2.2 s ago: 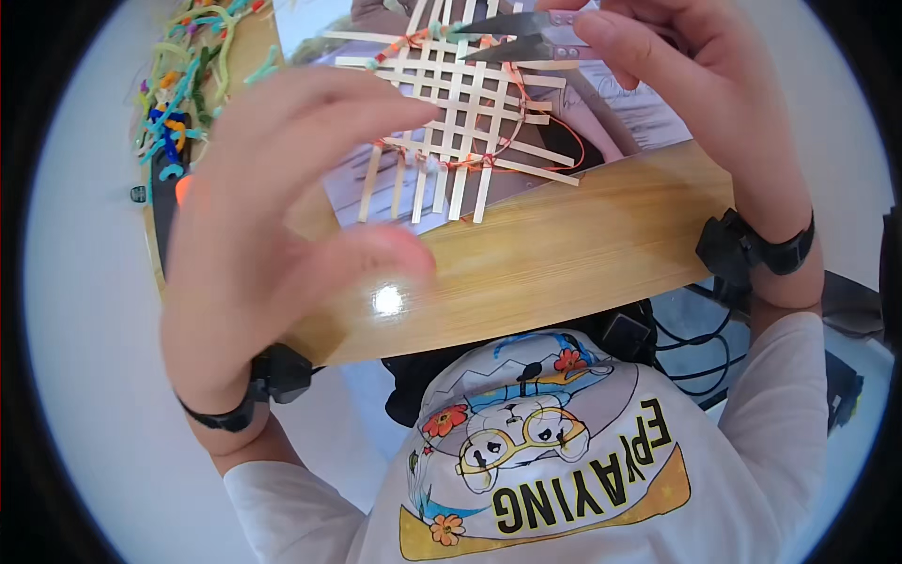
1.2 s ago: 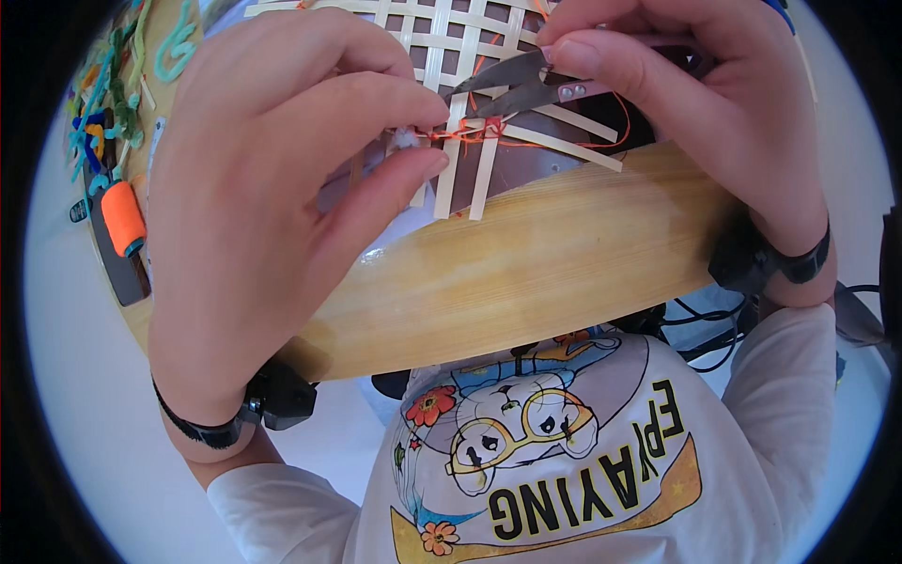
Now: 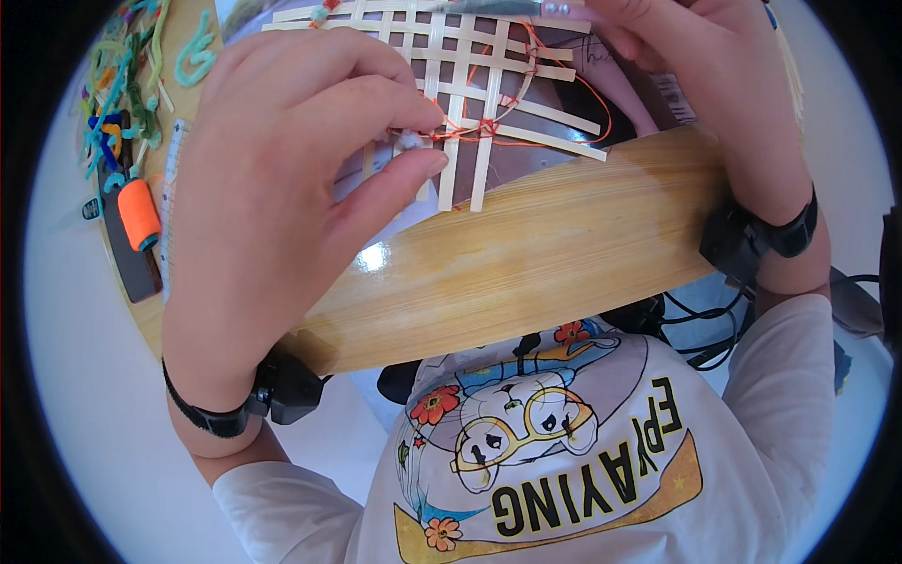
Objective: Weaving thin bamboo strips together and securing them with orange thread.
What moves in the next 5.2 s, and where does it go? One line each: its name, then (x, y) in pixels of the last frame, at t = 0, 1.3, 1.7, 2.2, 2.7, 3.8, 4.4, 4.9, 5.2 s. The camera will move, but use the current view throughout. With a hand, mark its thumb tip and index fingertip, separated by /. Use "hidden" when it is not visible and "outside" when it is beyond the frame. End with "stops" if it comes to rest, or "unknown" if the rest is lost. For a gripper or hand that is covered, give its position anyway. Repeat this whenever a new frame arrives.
woven bamboo strip lattice: (440, 59) (467, 28) (466, 29) (460, 27) (457, 12) (461, 17) (428, 42) (419, 38) (429, 33)
length of orange thread: (606, 116) (580, 76) (562, 39) (574, 32) (580, 31) (643, 52) (436, 130) (449, 129) (424, 101)
left hand: (386, 159)/(398, 121) (425, 80)/(413, 68) (421, 119)/(405, 88) (416, 147)/(406, 104) (429, 123)/(408, 103) (405, 90)/(408, 68) (381, 153)/(390, 116) (382, 144)/(393, 129) (372, 98)/(374, 89)
right hand: outside outside (628, 1)/outside outside (661, 34)/(650, 30) (649, 10)/(648, 4) (532, 109)/(505, 71) (505, 84)/(475, 48) (495, 63)/(467, 28)

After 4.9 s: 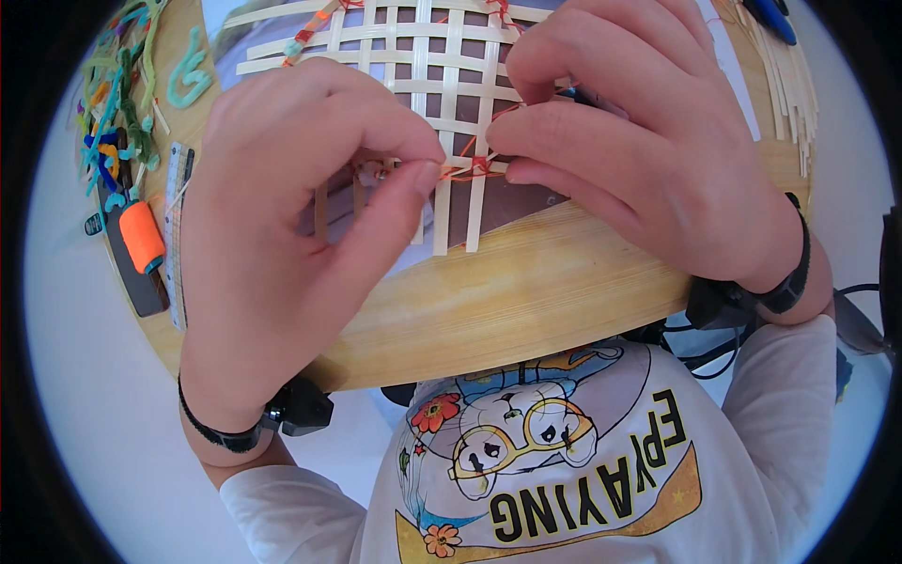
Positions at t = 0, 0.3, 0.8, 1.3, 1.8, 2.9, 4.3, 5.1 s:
woven bamboo strip lattice: (420, 79) (431, 82) (416, 72) (364, 56) (384, 53) (401, 43) (377, 88) (352, 86)
length of orange thread: (454, 169) (427, 147) (298, 134) (308, 158) (153, 128) (401, 124) (340, 356) outside
left hand: (385, 177)/(396, 164) (373, 138)/(375, 126) (184, 103)/(272, 48) (148, 83)/(208, 33) unknown
right hand: (511, 113)/(481, 79) (502, 93)/(472, 59) outside (515, 94)/(478, 70) (530, 67)/(504, 47) (520, 67)/(506, 49) (520, 108)/(487, 83) (503, 88)/(477, 72)

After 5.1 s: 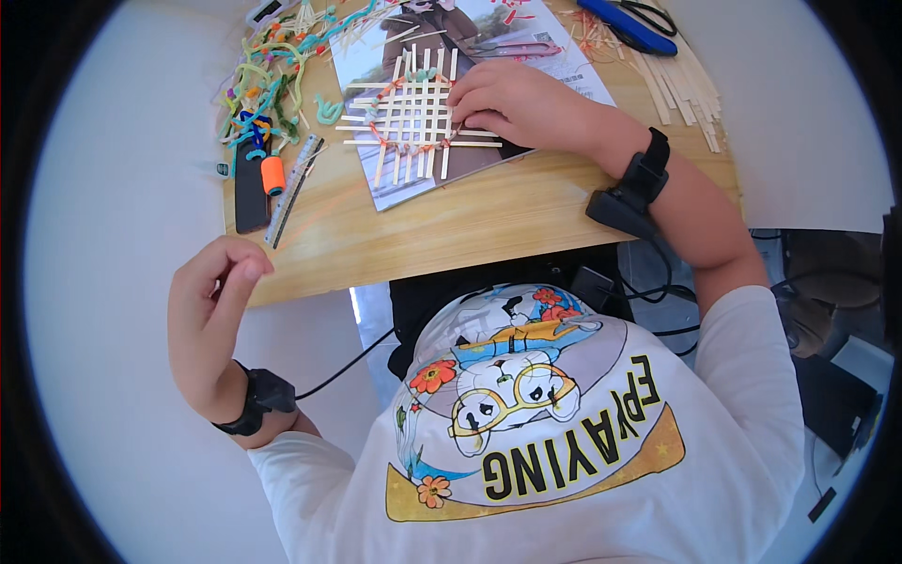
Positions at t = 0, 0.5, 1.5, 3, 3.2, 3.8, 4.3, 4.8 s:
woven bamboo strip lattice: (413, 113) (390, 63) (461, 100) outside outside outside outside outside
length of orange thread: (317, 206) (337, 159) (433, 7) outside outside outside outside outside
left hand: (253, 253)/(257, 269) (371, 143)/(393, 139) (477, 185)/(479, 139) outside outside outside outside outside
right hand: (475, 124)/(464, 118) (407, 152)/(384, 133) (453, 1)/(443, 34) outside outside outside outside outside

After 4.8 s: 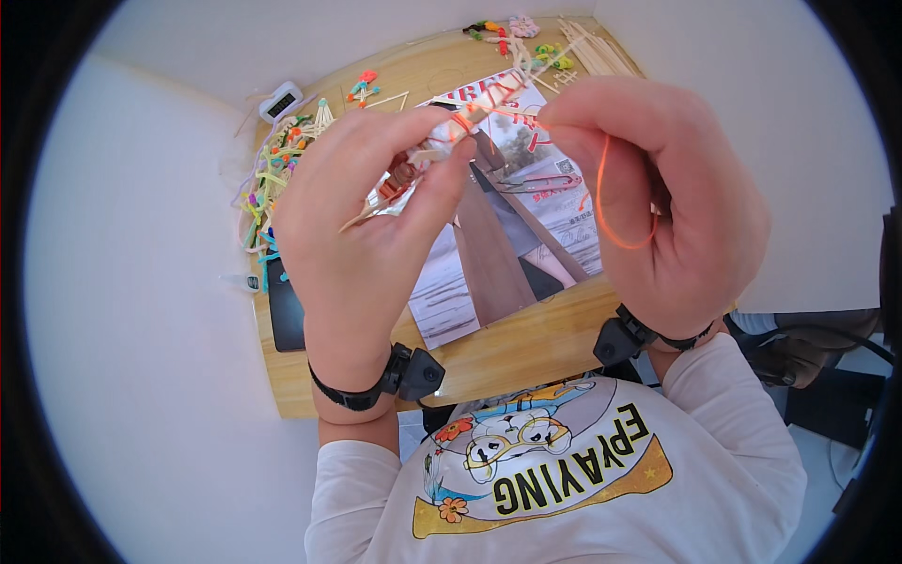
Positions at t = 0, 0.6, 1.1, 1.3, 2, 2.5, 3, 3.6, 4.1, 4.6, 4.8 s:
woven bamboo strip lattice: (458, 124) (474, 136) (485, 231) (487, 247) (498, 278) (499, 297) (512, 247) (511, 241) stops
length of orange thread: (600, 200) (620, 175) (541, 208) (534, 239) (534, 269) (517, 269) (532, 226) (547, 218) (547, 214) (572, 183) (568, 191)
left hand: (455, 148)/(438, 125) (438, 125)/(405, 113) (460, 189)/(463, 190) (468, 213)/(472, 207) (465, 246)/(477, 237) (474, 254)/(479, 254) (471, 227)/(478, 224) (476, 230)/(481, 221) (471, 224)/(473, 217) (469, 222)/(469, 218) (457, 237)/(437, 218)
right hand: (606, 124)/(570, 112) (590, 121)/(580, 119) (528, 199)/(519, 192) (519, 230)/(512, 225) (520, 256)/(513, 250) (520, 270)/(517, 261) (531, 221)/(527, 214) (535, 207)/(531, 196) (537, 205)/(531, 193) (552, 177)/(539, 164) (546, 194)/(535, 171)

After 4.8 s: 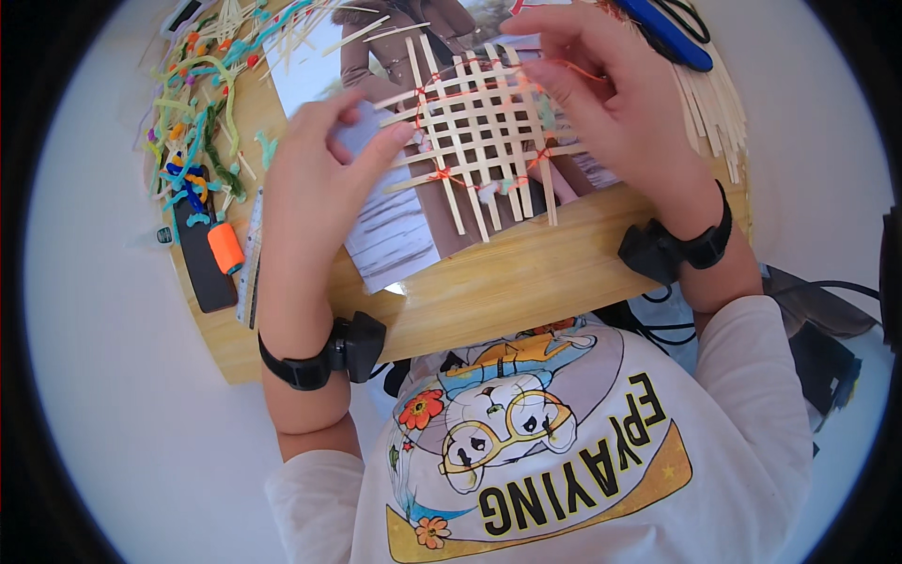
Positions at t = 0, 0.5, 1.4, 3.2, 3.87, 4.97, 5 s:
woven bamboo strip lattice: (479, 127) (470, 110) (470, 110) (515, 144) (475, 131) (430, 110) (431, 111)
length of orange thread: (581, 68) (510, 145) (467, 77) (481, 84) (486, 128) (678, 44) (684, 45)
left hand: (400, 131)/(372, 106) (482, 161)/(483, 105) (392, 113)/(389, 109) (437, 128)/(410, 106) (426, 109)/(420, 82) (422, 165)/(416, 111) (420, 165)/(415, 118)
right hand: (545, 68)/(528, 33) (500, 152)/(449, 123) (536, 66)/(515, 52) (499, 92)/(491, 92) (509, 116)/(490, 112) unknown

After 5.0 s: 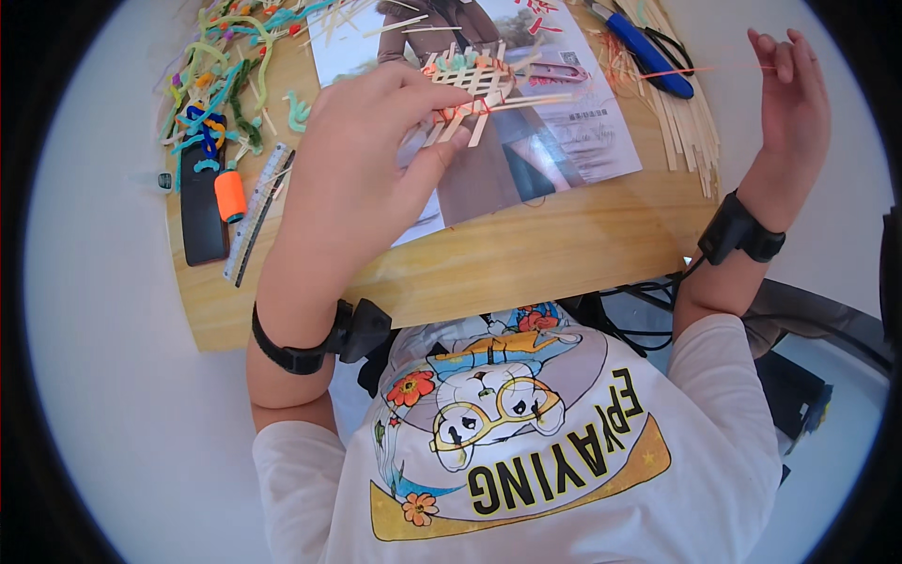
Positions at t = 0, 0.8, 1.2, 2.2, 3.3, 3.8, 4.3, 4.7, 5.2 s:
woven bamboo strip lattice: (468, 87) (435, 60) (419, 38) (425, 46) (442, 41) (440, 40) (453, 45) stops
length of orange thread: (668, 72) (466, 89) (438, 78) (454, 102) (480, 117) (442, 73) (447, 66) (456, 62) (448, 66)
left hand: (450, 130)/(453, 91) (412, 73)/(400, 49) (408, 76)/(389, 42) (392, 69)/(386, 40) (425, 70)/(401, 50) (418, 78)/(395, 52) (429, 87)/(406, 61) (430, 85)/(405, 59) (435, 94)/(411, 66)
right hand: (801, 47)/(784, 25) (523, 73)/(507, 64) (447, 86)/(446, 74) (485, 89)/(477, 80) (479, 67)/(475, 36) (463, 74)/(467, 58) (469, 78)/(487, 67) (472, 72)/(496, 66) (475, 82)/(500, 66)

